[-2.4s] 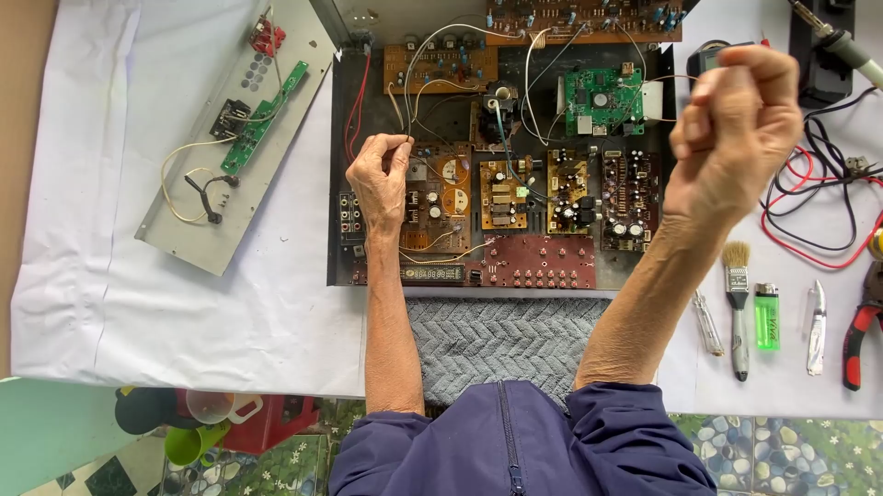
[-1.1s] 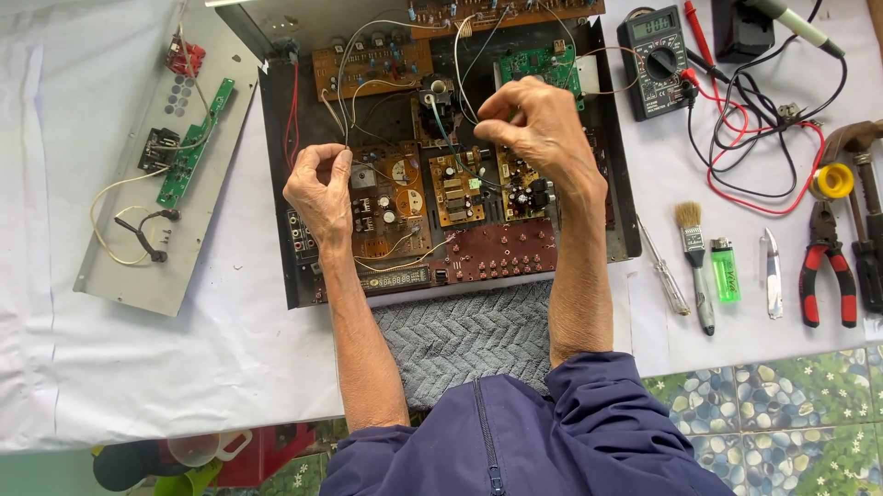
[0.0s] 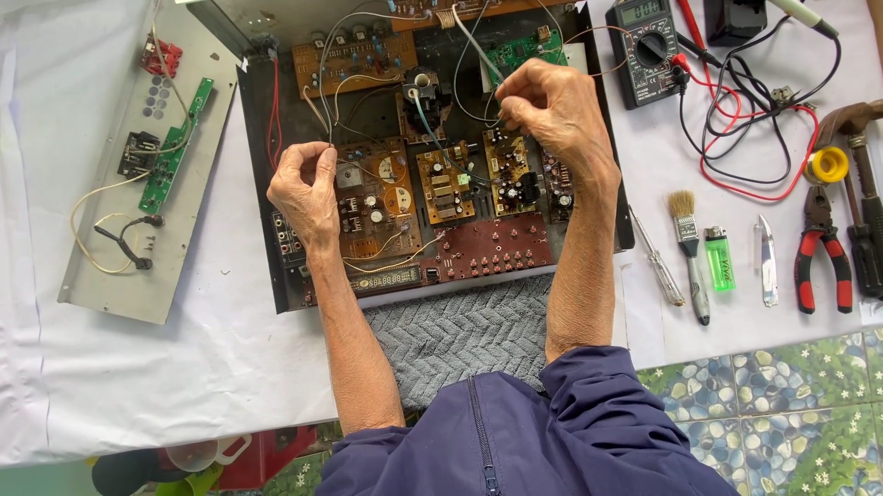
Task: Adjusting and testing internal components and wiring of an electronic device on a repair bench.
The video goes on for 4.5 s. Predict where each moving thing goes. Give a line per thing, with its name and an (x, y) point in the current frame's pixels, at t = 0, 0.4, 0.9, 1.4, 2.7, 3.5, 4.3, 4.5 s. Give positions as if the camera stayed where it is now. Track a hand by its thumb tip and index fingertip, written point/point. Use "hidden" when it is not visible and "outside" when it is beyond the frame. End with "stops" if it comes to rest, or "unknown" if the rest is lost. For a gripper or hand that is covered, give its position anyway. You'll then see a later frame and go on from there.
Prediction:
thin grey-white wire: (480, 58) (470, 80) (470, 80) (470, 80) (464, 87) (455, 76) (446, 50) (444, 49)
right hand: (508, 102)/(497, 101) (616, 55)/(615, 44) (591, 67)/(584, 64) (595, 69)/(594, 64) (528, 84)/(526, 83) (477, 119)/(471, 112) (441, 108)/(445, 95) (439, 115)/(442, 99)

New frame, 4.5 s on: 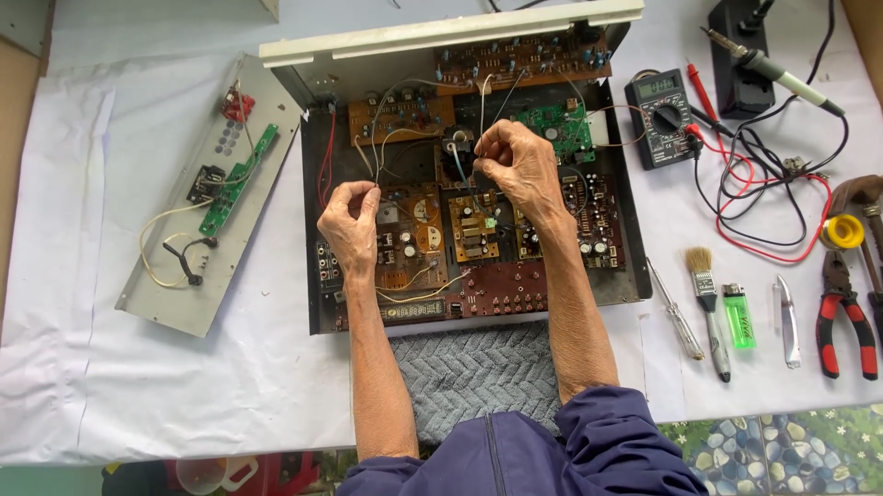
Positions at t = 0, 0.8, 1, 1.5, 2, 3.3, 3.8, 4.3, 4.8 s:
thin grey-white wire: (481, 113) (484, 113) (484, 113) (491, 113) (487, 113) (483, 118) (474, 124) (484, 150) (484, 150)
left hand: (377, 187)/(374, 187) (377, 188)/(375, 188) (378, 188)/(374, 189) (377, 188)/(375, 189) (377, 187)/(374, 188) (377, 189)/(377, 190) (378, 189)/(378, 187) (375, 190)/(376, 190) (353, 189)/(360, 178)
right hand: (474, 168)/(478, 154) (474, 165)/(477, 154) (474, 167)/(478, 157) (480, 157)/(485, 150) (482, 164)/(483, 154) (493, 156)/(492, 149) (478, 165)/(486, 159) (526, 123)/(530, 120) (597, 92)/(602, 93)

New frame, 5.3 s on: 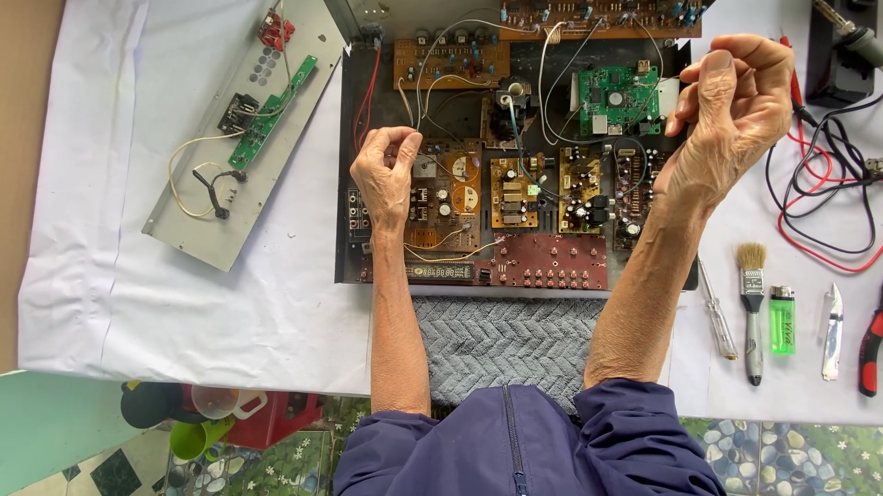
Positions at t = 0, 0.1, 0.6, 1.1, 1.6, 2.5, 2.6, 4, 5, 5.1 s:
right hand: (717, 51)/(720, 54) (719, 49)/(720, 53) (717, 53)/(721, 57) (648, 99)/(645, 98) (673, 104)/(675, 97) (643, 111)/(641, 112) (641, 112)/(640, 116) (626, 144)/(626, 131) (671, 122)/(677, 101) (657, 136)/(659, 106)

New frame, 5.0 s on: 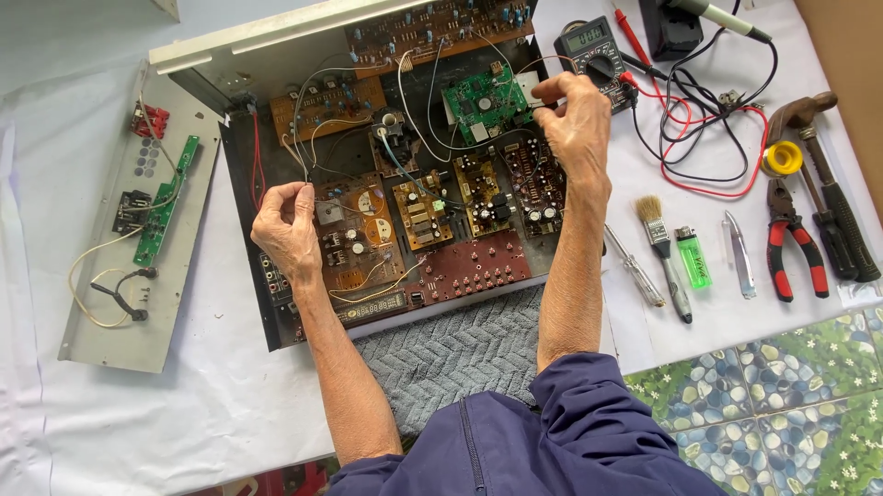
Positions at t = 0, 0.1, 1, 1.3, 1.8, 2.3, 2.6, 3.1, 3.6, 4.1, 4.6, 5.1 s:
right hand: (538, 111)/(535, 92) (530, 126)/(522, 100) (504, 125)/(511, 104) (504, 126)/(511, 107) (518, 115)/(518, 98) (515, 109)/(514, 113) (506, 110)/(505, 115) (503, 107)/(499, 110) (504, 104)/(498, 104) (506, 99)/(501, 101) (509, 94)/(506, 97) (511, 93)/(506, 96)

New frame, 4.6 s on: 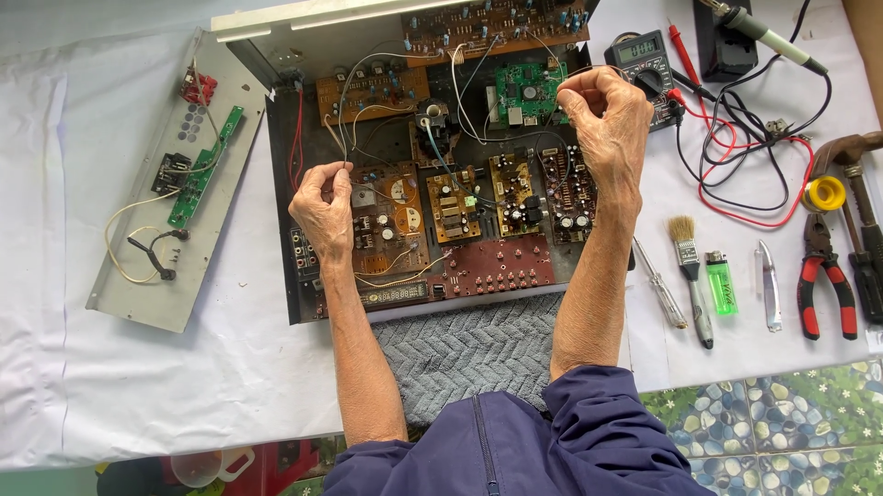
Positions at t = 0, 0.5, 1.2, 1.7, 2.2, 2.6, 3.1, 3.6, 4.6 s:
right hand: (562, 95)/(558, 97) (564, 93)/(559, 96) (595, 71)/(598, 58) (706, 58)/(714, 44) (762, 79)/(772, 56) (771, 92)/(782, 73) (760, 87)/(769, 67) (718, 63)/(727, 47) (639, 55)/(639, 58)

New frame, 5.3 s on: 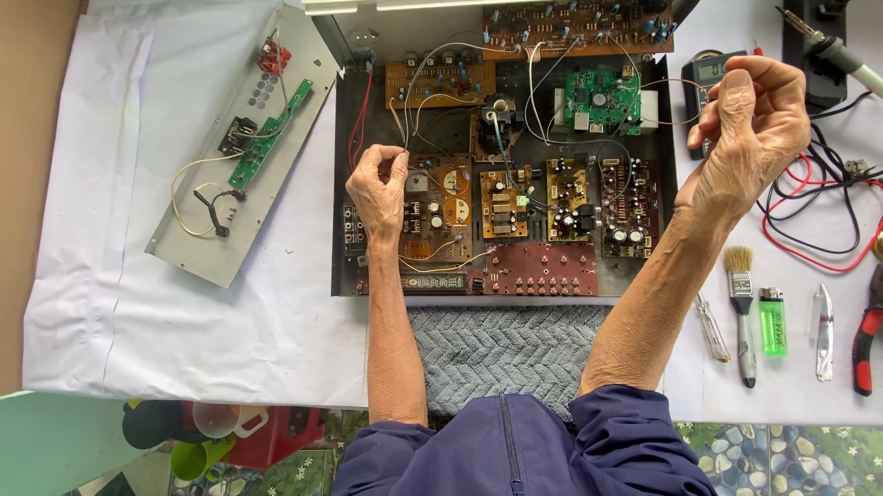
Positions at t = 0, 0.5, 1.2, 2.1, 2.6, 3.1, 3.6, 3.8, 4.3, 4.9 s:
right hand: (735, 70)/(733, 72) (732, 72)/(731, 72) (722, 72)/(722, 72) (726, 65)/(719, 71) (740, 68)/(737, 74) (763, 68)/(741, 77) (746, 65)/(740, 73) (732, 64)/(727, 71) (582, 127)/(582, 120) (550, 172)/(540, 168)

